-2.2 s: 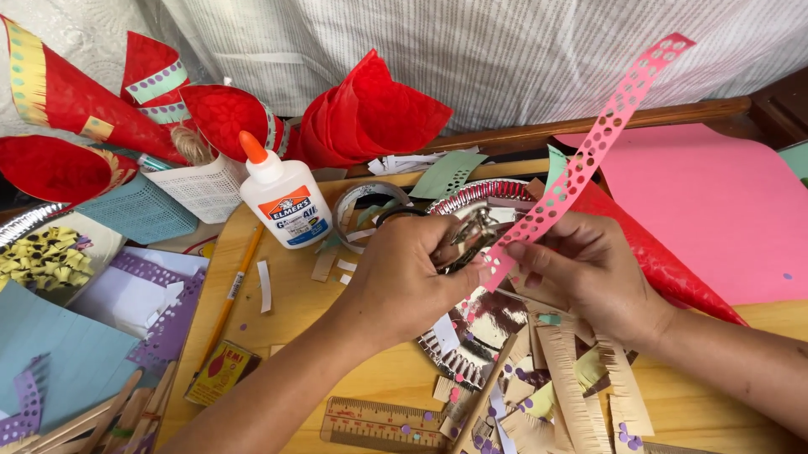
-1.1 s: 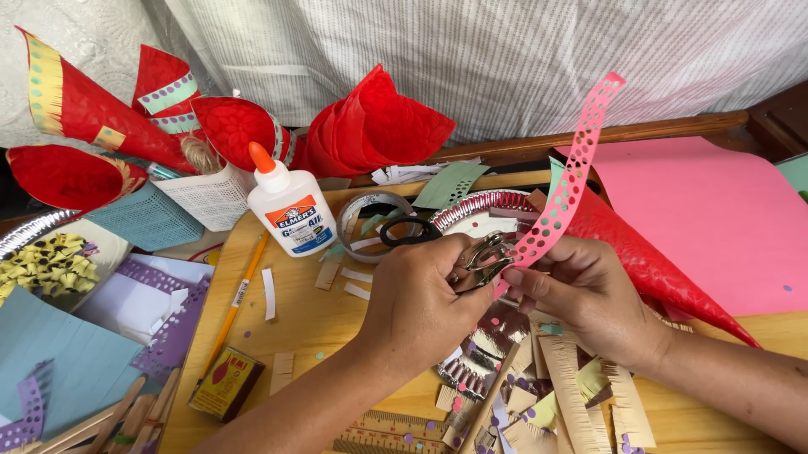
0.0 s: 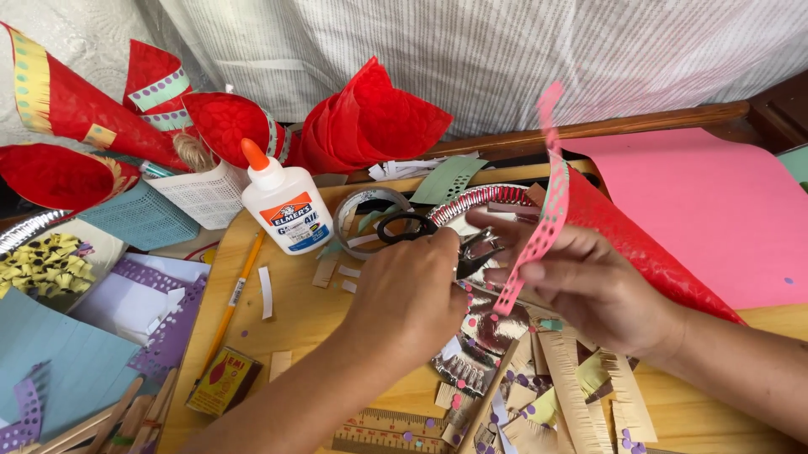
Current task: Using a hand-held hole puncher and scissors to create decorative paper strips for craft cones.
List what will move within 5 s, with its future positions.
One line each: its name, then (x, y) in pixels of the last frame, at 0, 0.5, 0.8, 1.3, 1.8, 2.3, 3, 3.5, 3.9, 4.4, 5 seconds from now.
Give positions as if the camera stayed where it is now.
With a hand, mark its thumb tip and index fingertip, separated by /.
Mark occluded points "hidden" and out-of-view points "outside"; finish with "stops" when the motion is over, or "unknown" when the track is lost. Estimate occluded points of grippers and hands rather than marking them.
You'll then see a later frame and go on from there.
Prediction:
pink perforated paper strip: (555, 202) (583, 194) (623, 173) (660, 193) (663, 236) (660, 255) (651, 255) (644, 249) (642, 231) (643, 236) (644, 249)
metal hand-held hole puncher: (470, 259) (494, 241) (466, 222) (465, 251) (459, 258) (462, 265) (460, 269) stops
left hand: (453, 286)/(446, 277) (454, 269)/(459, 239) (428, 260)/(430, 238) (430, 281)/(444, 232) (419, 286)/(437, 229) (433, 295)/(441, 241) (427, 303)/(432, 268) (423, 309)/(423, 280) (422, 305)/(420, 278) (421, 291)/(419, 269) (423, 288)/(422, 276)
right hand: (524, 275)/(505, 259) (523, 263)/(513, 246) (547, 229)/(542, 218) (545, 230)/(542, 215) (543, 236)/(537, 223) (537, 250)/(530, 233) (534, 256)/(525, 237) (532, 259)/(522, 241) (534, 248)/(525, 242) (535, 244)/(525, 239) (532, 254)/(528, 249)

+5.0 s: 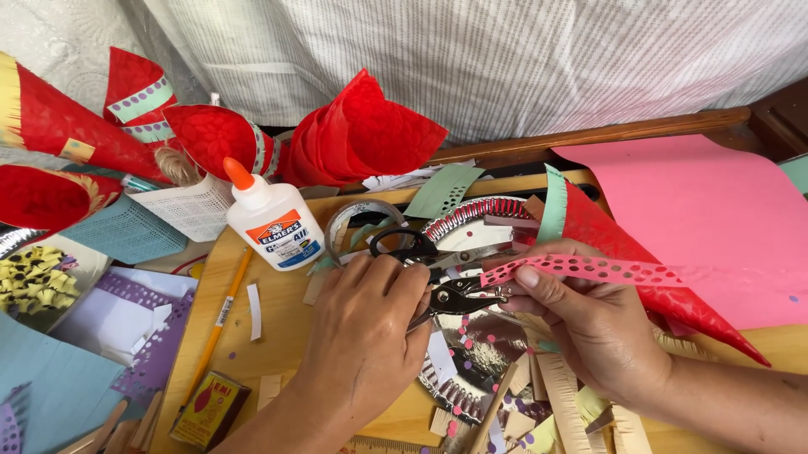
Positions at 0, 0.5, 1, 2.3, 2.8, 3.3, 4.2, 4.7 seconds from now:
metal hand-held hole puncher: (448, 296) (446, 299) (446, 300) (443, 299) (442, 297) (439, 288) (429, 278) (445, 299)
left hand: (415, 312)/(413, 302) (418, 323)/(416, 303) (420, 330)/(416, 305) (408, 314)/(409, 296) (409, 311)/(410, 296) (409, 312)/(409, 291) (395, 298)/(408, 258) (418, 315)/(429, 271)
right hand: (527, 276)/(523, 270) (528, 279)/(522, 272) (527, 282)/(523, 272) (539, 280)/(533, 271) (543, 269)/(535, 263) (545, 262)/(538, 256) (542, 274)/(546, 263) (534, 281)/(537, 270)

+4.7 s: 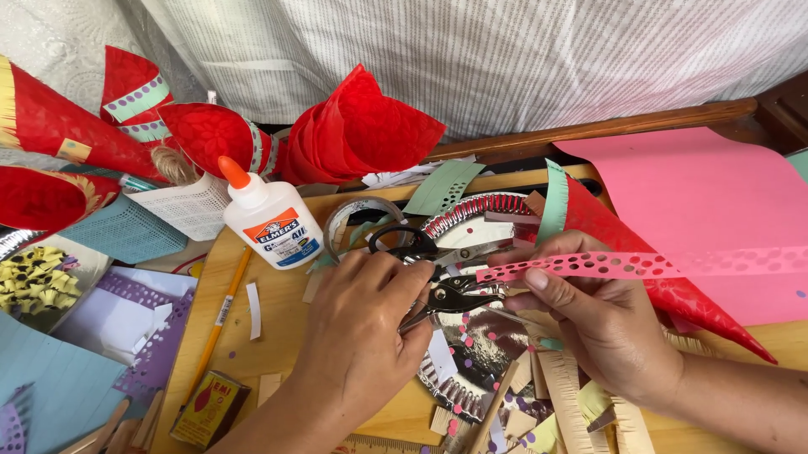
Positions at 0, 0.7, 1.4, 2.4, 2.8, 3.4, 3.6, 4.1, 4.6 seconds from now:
pink perforated paper strip: (641, 265) (635, 273) (637, 288) (639, 301) (636, 281) (638, 270) (638, 273) (635, 282) (632, 289)
left hand: (418, 313)/(428, 269) (416, 327)/(420, 296) (417, 335)/(420, 308) (426, 335)/(420, 310) (398, 322)/(404, 303) (410, 319)/(418, 291) (419, 317)/(426, 283) (428, 317)/(433, 279) (417, 328)/(425, 294)
right hand: (535, 278)/(537, 267) (527, 286)/(527, 277) (495, 325)/(487, 287) (500, 310)/(482, 289) (519, 282)/(517, 283) (528, 274)/(524, 278) (526, 278)/(524, 280) (525, 282)/(523, 285) (525, 287)/(520, 289)

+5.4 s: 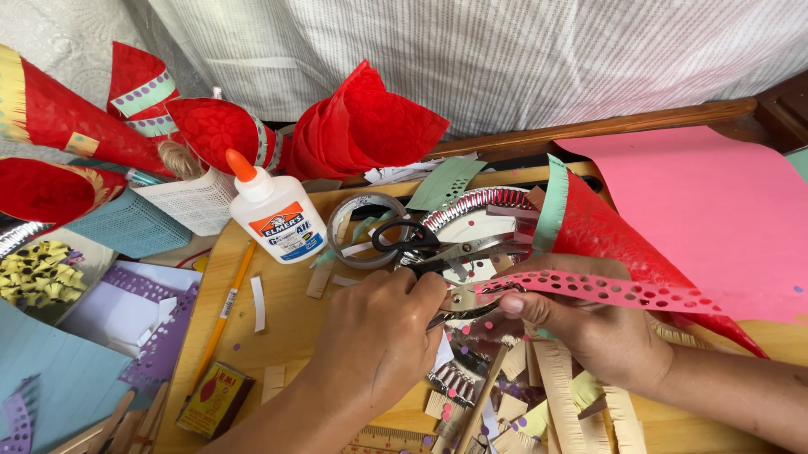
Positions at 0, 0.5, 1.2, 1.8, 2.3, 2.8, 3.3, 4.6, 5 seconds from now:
pink perforated paper strip: (631, 293) (631, 293) (630, 261) (634, 262) (629, 269) (628, 270) (628, 278) (631, 296) (640, 279)
metal hand-held hole puncher: (460, 303) (460, 305) (439, 282) (455, 290) (460, 293) (462, 299) (461, 300) (465, 306) (460, 287)
left hand: (428, 329)/(428, 307) (435, 333)/(431, 305) (404, 303)/(405, 291) (431, 312)/(429, 300) (436, 312)/(435, 302) (436, 318)/(433, 305) (423, 320)/(432, 303) (453, 331)/(440, 306) (443, 320)/(444, 286)
right hand: (505, 301)/(494, 291) (506, 303)/(498, 298) (535, 272)/(518, 263) (533, 279)/(528, 268) (533, 285)/(526, 274) (534, 295)/(530, 279) (533, 297)/(523, 280) (503, 296)/(497, 305) (513, 280)/(493, 270)

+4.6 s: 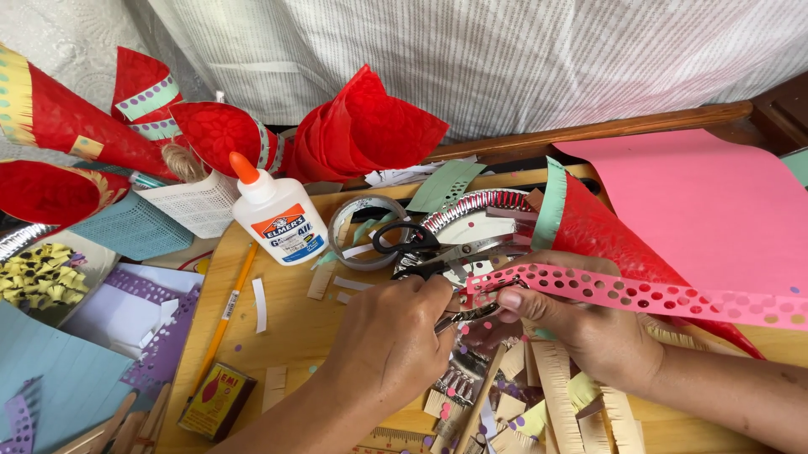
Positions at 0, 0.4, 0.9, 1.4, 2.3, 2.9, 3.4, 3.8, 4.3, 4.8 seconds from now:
pink perforated paper strip: (629, 294) (637, 277) (640, 259) (643, 254) (640, 263) (636, 266) (633, 265) (631, 266) (630, 275) (637, 279)
metal hand-held hole puncher: (465, 305) (460, 286) (455, 276) (453, 265) (456, 278) (460, 278) (464, 279) (461, 285) (463, 293) (464, 295)
left hand: (453, 330)/(440, 305) (443, 319)/(444, 285) (426, 306)/(437, 273) (430, 305)/(437, 264) (421, 317)/(436, 281) (431, 313)/(445, 276) (445, 301)/(443, 278) (437, 313)/(438, 284) (440, 321)/(439, 295) (445, 327)/(436, 298)
right hand: (502, 294)/(496, 303) (512, 279)/(492, 269) (550, 245)/(539, 240) (550, 240)/(538, 236) (537, 250)/(531, 250) (532, 254)/(526, 253) (529, 260)/(523, 253) (531, 267)/(525, 255) (509, 290)/(491, 261) (507, 287)/(495, 297)

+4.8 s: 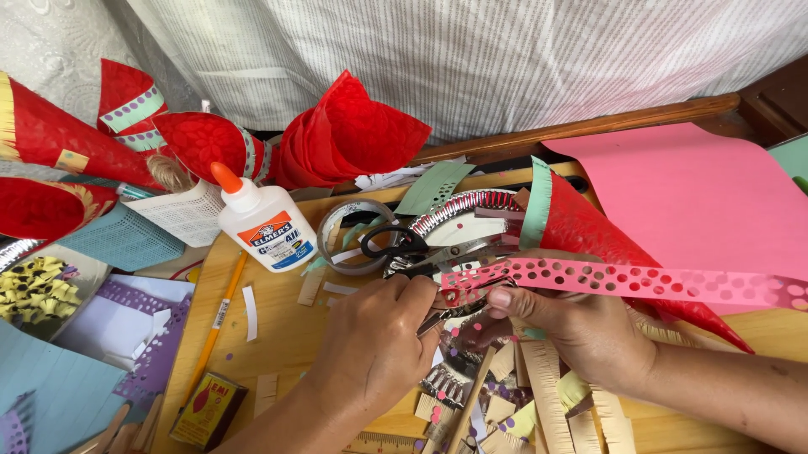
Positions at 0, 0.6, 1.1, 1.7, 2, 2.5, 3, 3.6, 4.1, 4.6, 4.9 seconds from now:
pink perforated paper strip: (621, 280) (626, 280) (628, 280) (599, 265) (592, 263) (591, 267) (589, 268) (590, 271) (592, 269) (603, 277) (606, 282)
metal hand-held hole puncher: (453, 299) (453, 298) (454, 299) (432, 280) (439, 287) (440, 291) (441, 292) (443, 294) (444, 295) (451, 306) (453, 309)
left hand: (435, 332)/(425, 304) (435, 333)/(424, 302) (436, 331)/(425, 301) (407, 299)/(411, 262) (424, 306)/(422, 272) (428, 306)/(427, 269) (422, 309)/(422, 273) (412, 314)/(420, 277) (409, 317)/(423, 281) (424, 331)/(425, 301) (434, 334)/(426, 304)
right hand: (493, 291)/(482, 301) (492, 292)/(484, 300) (490, 295)/(478, 293) (516, 264)/(502, 265) (517, 266)/(508, 256) (514, 268)/(505, 263) (514, 269)/(503, 265) (515, 272)/(503, 262) (513, 275)/(500, 265) (493, 304)/(483, 283) (491, 299)/(496, 307)

